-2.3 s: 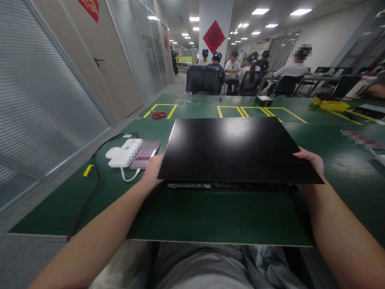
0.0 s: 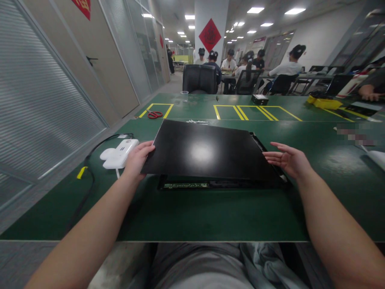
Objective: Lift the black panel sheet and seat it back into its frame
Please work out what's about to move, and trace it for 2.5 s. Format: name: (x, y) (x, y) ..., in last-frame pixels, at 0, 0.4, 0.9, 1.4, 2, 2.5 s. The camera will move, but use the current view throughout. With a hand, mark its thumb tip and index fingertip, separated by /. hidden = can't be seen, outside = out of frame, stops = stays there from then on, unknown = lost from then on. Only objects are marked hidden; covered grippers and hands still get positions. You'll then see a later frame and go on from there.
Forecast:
black panel sheet: (208, 150) (212, 153) (212, 151) (216, 154) stops
right hand: (274, 149)/(270, 144) (273, 148)/(271, 146) (272, 149)/(271, 146) (269, 152)/(269, 150) (269, 151)/(267, 151) (265, 153)/(264, 152)

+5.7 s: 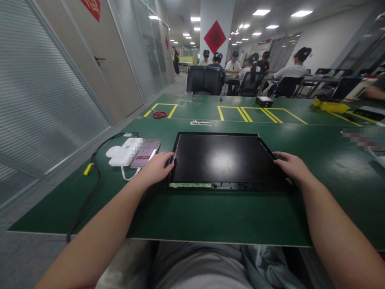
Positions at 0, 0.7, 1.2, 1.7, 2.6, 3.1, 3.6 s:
left hand: (174, 163)/(175, 155) (171, 163)/(175, 151) (171, 163)/(174, 152) (170, 163)/(177, 152) (177, 159)/(173, 150) stops

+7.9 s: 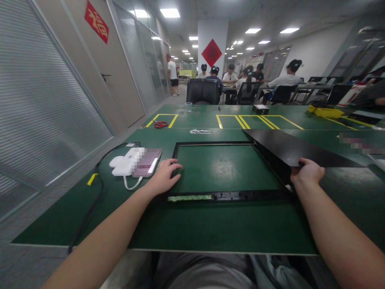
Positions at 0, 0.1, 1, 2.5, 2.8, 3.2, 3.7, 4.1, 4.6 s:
black panel sheet: (292, 149) (292, 149) (255, 145) (229, 143) (228, 149) (228, 150) (227, 152) (226, 154) (224, 156)
left hand: (179, 175)/(182, 169) (179, 175)/(182, 169) (175, 158)/(174, 154) (177, 166)/(170, 154) (179, 169)/(172, 159) (180, 172)/(171, 162) (180, 173)/(174, 154) (181, 174)/(175, 156) (182, 175)/(175, 158)
right hand: (297, 161)/(313, 161) (296, 161)/(313, 161) (301, 154)/(301, 145) (274, 161)/(275, 150) (274, 163)/(273, 154) (272, 162)/(274, 154) (271, 163)/(271, 156) (270, 164)/(270, 157) (269, 164)/(269, 158)

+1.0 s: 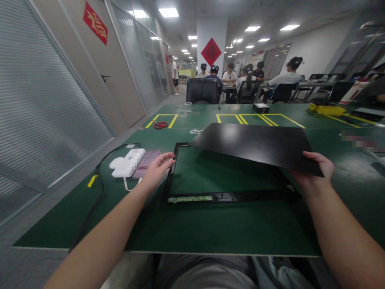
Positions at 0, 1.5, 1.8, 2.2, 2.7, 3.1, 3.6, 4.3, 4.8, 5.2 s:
black panel sheet: (256, 144) (229, 143) (228, 150) (229, 150) (227, 153) (226, 154) (225, 157) (224, 158) (223, 164) (223, 167)
left hand: (175, 159)/(174, 155) (177, 167)/(170, 155) (179, 170)/(172, 160) (180, 173)/(171, 163) (180, 174)/(173, 154) (181, 175)/(175, 157) (182, 176)/(175, 159) (180, 175)/(176, 159) (181, 177)/(177, 165) (182, 178)/(179, 167)
right hand: (302, 154)/(302, 145) (275, 161)/(276, 149) (275, 162)/(274, 154) (273, 162)/(275, 154) (272, 163)/(272, 155) (271, 164)/(271, 156) (270, 164)/(270, 158) (267, 163)/(270, 155) (264, 164)/(267, 159) (263, 166)/(268, 161)

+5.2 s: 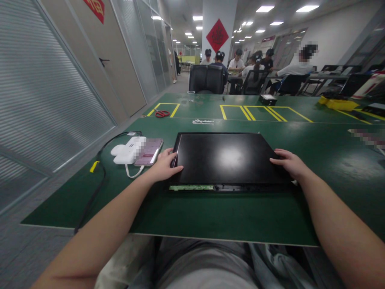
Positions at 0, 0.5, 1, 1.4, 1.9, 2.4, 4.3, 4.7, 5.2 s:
black panel sheet: (225, 158) (225, 158) (224, 158) (223, 158) (224, 158) (225, 158) (219, 158) (219, 153) (220, 153)
left hand: (183, 167)/(180, 157) (183, 168)/(180, 157) (184, 168)/(181, 157) (183, 167)/(179, 155) (174, 161)/(172, 157) (172, 161)/(177, 158) (176, 160)/(175, 153) (176, 153)/(170, 145) (177, 152)/(174, 146)
right hand: (266, 159)/(272, 154) (266, 160)/(271, 154) (266, 160)/(270, 155) (266, 160)/(266, 153) (278, 158)/(276, 152) (275, 160)/(274, 156) unknown

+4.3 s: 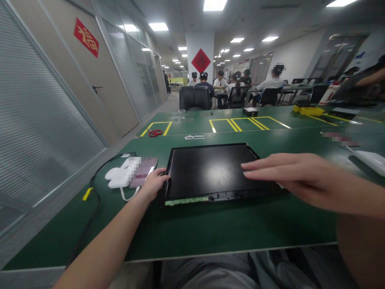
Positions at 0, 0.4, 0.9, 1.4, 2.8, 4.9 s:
black panel sheet: (212, 169) (212, 165) (213, 165) (212, 167) (213, 169) (227, 160)
left hand: (172, 176)/(170, 169) (171, 170)/(165, 162) (172, 168)/(169, 163) (173, 170)/(173, 171) (174, 173)/(175, 171) unknown

